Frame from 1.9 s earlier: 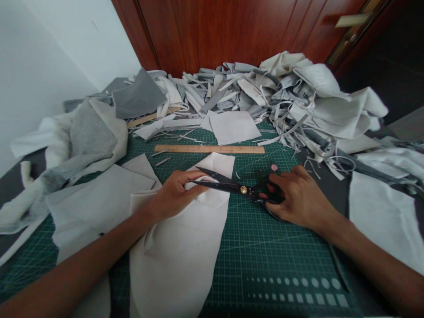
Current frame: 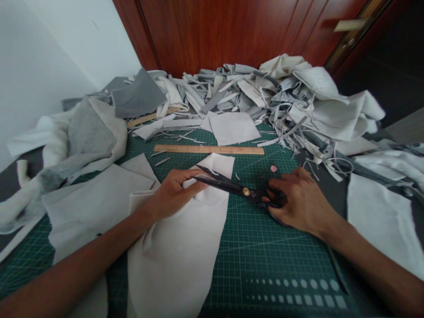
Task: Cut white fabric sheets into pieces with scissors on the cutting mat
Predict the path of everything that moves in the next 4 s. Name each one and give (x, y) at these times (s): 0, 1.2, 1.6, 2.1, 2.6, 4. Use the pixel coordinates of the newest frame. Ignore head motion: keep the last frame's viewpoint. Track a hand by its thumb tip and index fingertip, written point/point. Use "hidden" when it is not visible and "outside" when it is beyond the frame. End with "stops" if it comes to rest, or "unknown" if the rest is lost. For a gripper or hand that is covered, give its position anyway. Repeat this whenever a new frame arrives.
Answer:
black tailor scissors: (246, 192) (244, 191) (244, 190) (243, 190) (259, 179) (250, 191)
left hand: (210, 182)/(213, 183) (206, 183)/(212, 184) (207, 182)/(209, 184) (209, 181)/(210, 184) (209, 179)/(212, 181) (205, 174)/(207, 178)

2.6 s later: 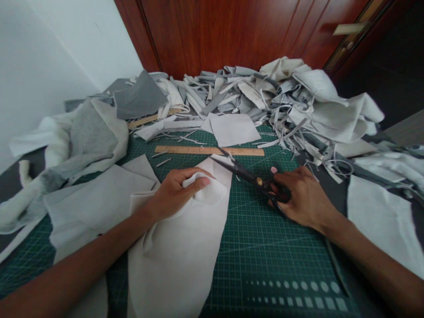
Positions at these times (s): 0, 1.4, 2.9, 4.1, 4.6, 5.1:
black tailor scissors: (259, 181) (250, 193) (248, 191) (247, 189) (263, 161) (283, 160)
large white fabric sheet: (179, 238) (177, 239) (177, 239) (178, 237) (179, 239) (183, 247)
left hand: (210, 180)/(212, 182) (206, 175)/(207, 180) (203, 173)/(207, 173) (203, 174)/(203, 177) (206, 176)/(208, 180) (202, 167)/(211, 160)
right hand: (272, 193)/(278, 196) (271, 198)/(275, 198) (269, 200)/(274, 201) (265, 195)/(281, 204) (281, 173)/(297, 185) (301, 171)/(312, 172)

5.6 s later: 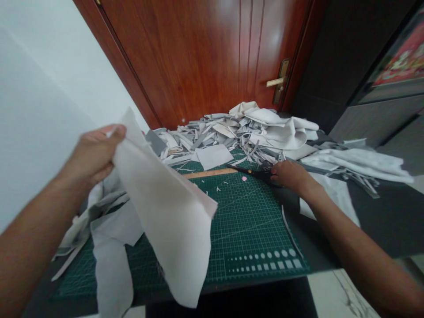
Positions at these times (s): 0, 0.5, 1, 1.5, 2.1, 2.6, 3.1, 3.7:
large white fabric sheet: (170, 216) (182, 235) (183, 171) (181, 159) (195, 190) (198, 198) (201, 201) (201, 201)
left hand: (128, 128)/(133, 134) (163, 179)/(161, 172) (123, 113)/(131, 122) (132, 169)/(137, 170) (156, 225)/(162, 229) (228, 218)/(241, 202) (111, 206)/(113, 188) (141, 214)/(144, 194)
right hand: (273, 175)/(275, 174) (210, 215)/(203, 191) (200, 144)/(202, 145) (230, 154)/(221, 144) (220, 212)/(221, 212) (248, 224)/(238, 215) (257, 234)/(244, 223) (218, 249)/(215, 220)

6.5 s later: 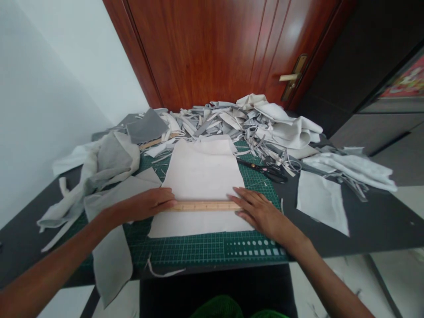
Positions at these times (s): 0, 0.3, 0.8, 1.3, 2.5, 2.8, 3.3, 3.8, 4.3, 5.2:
large white fabric sheet: (202, 187) (202, 187) (202, 187) (202, 187) (202, 187) (202, 187) (202, 187) (179, 203) (169, 214) (169, 207)
wooden ruler: (204, 206) (206, 202) (203, 202) (202, 204) (207, 172) (208, 176) (196, 184) (184, 189) hidden hidden
right hand: (240, 212)/(229, 196) (247, 207)/(239, 193) (251, 203)/(244, 196) (249, 206)/(242, 200) (245, 174)/(243, 171) (255, 169)/(251, 167) (243, 177)/(240, 171) (218, 181)/(204, 177) (191, 212)/(182, 204) (211, 181)/(204, 194)

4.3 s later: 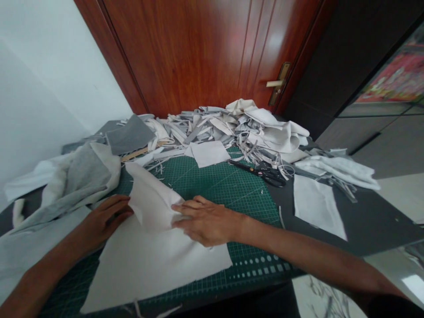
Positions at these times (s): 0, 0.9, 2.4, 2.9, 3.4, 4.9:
large white fabric sheet: (159, 243) (160, 249) hidden hidden (246, 77) (193, 180)
wooden ruler: hidden hidden (117, 140) (148, 171) hidden hidden
left hand: (124, 212)/(133, 208) (139, 227)/(144, 224) (107, 202)/(112, 214) (121, 227)/(116, 217) unknown
right hand: (186, 235)/(174, 225) (208, 203)/(201, 217) unknown

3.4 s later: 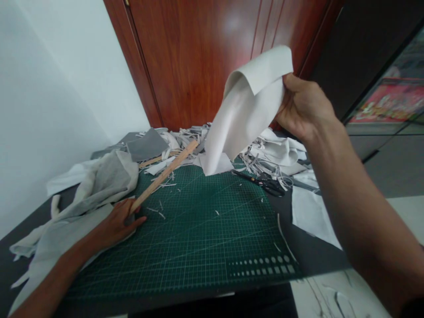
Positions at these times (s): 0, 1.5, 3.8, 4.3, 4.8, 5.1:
large white fabric sheet: (246, 106) (201, 186) (194, 143) (201, 229) stops
wooden ruler: hidden hidden (102, 39) (194, 170) (216, 194) (205, 201)
right hand: (275, 82)/(264, 79) (218, 176)/(217, 168) (254, 139)/(248, 137) (229, 228)/(224, 220) (246, 195)/(242, 194) (271, 174)/(266, 176)

